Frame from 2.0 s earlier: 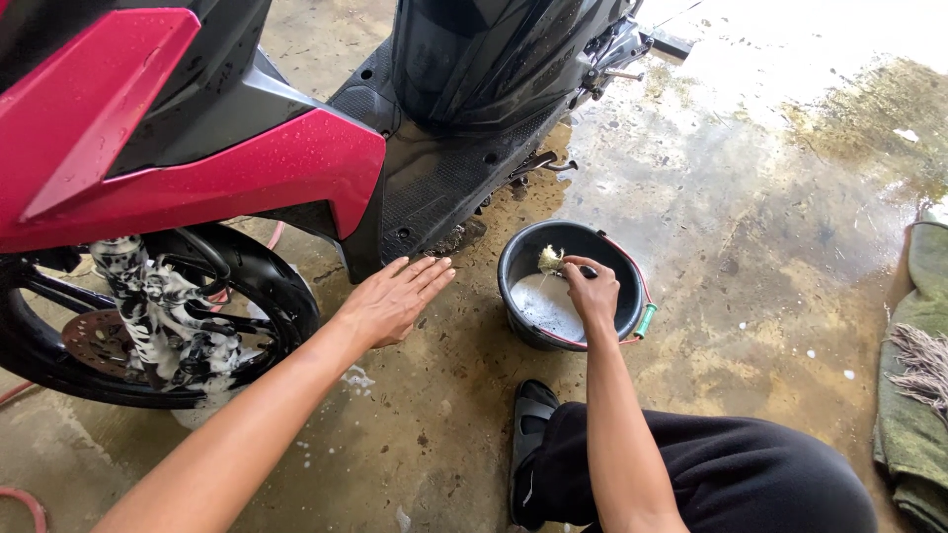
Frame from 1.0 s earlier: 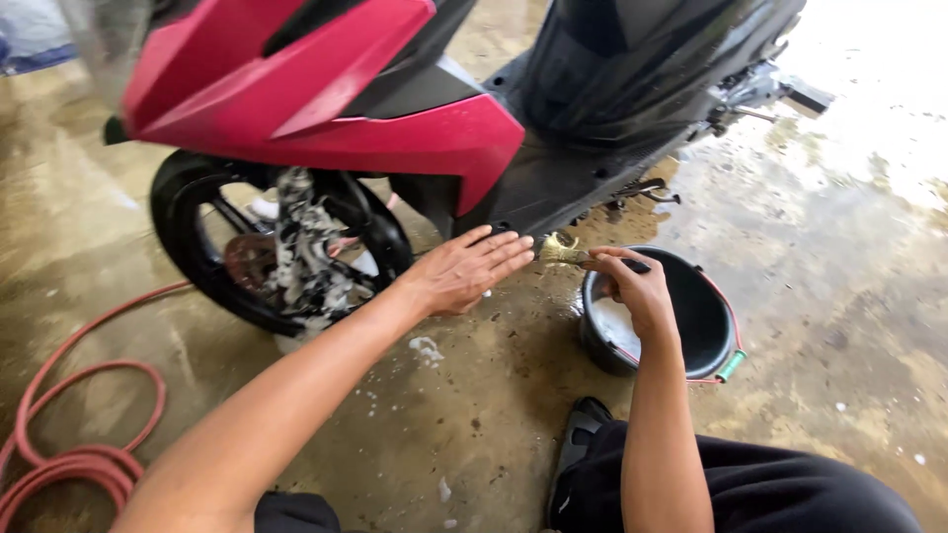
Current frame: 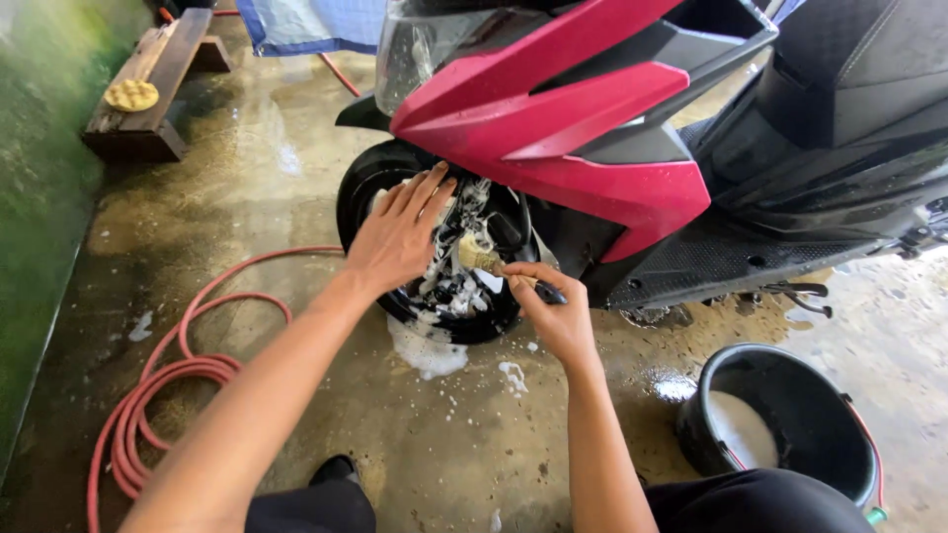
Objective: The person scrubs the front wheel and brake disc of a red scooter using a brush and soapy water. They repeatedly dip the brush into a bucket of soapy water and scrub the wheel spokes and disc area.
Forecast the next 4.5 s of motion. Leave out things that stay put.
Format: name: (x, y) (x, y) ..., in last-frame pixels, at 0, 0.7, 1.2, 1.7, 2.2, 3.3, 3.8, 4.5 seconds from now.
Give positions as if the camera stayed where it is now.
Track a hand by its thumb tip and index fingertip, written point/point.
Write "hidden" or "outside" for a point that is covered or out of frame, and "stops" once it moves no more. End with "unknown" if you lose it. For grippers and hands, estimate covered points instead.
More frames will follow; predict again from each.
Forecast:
black-handled brush with pale bristles: (501, 268) (487, 242) (482, 233) (475, 232) (481, 234) (477, 240) (467, 243) (466, 243)
left hand: (424, 233)/(453, 175) (389, 229)/(427, 174) stops
right hand: (513, 284)/(504, 273) (500, 262)/(493, 249) (494, 255)/(482, 238) (483, 256)/(470, 241) (487, 251)/(476, 243) (487, 257)/(472, 247) (477, 266)/(458, 247) (477, 268)/(454, 251)

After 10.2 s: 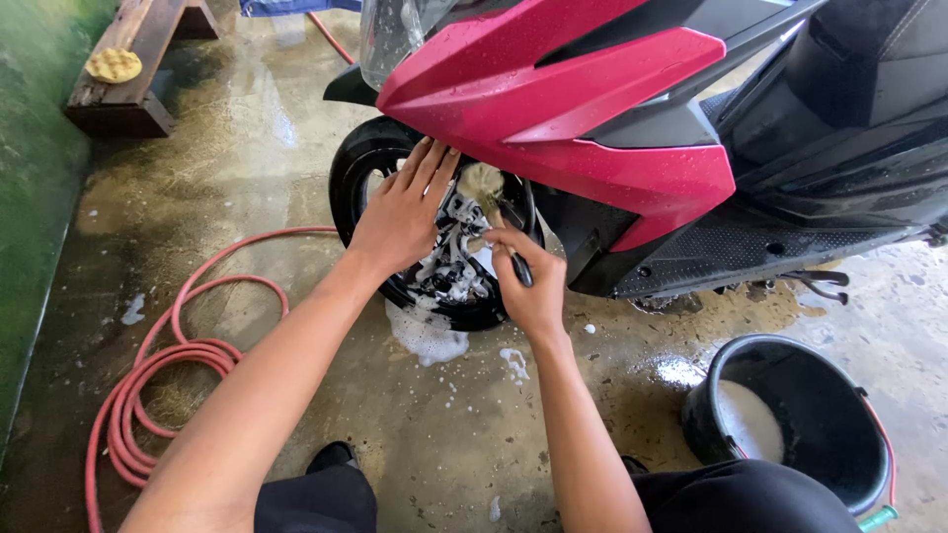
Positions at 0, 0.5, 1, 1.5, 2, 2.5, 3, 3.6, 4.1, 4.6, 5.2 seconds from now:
black-handled brush with pale bristles: (496, 221) (495, 221) (477, 238) (487, 226) (486, 241) (485, 248) (488, 247) stops
right hand: (501, 250)/(484, 239) (501, 252)/(482, 243) (481, 259)/(461, 247) (488, 251)/(470, 243) (492, 264)/(472, 250) (492, 273)/(469, 260) (499, 271)/(474, 258) (501, 264)/(480, 251) (501, 265)/(478, 252) (502, 268)/(479, 260) (501, 266)/(480, 248)

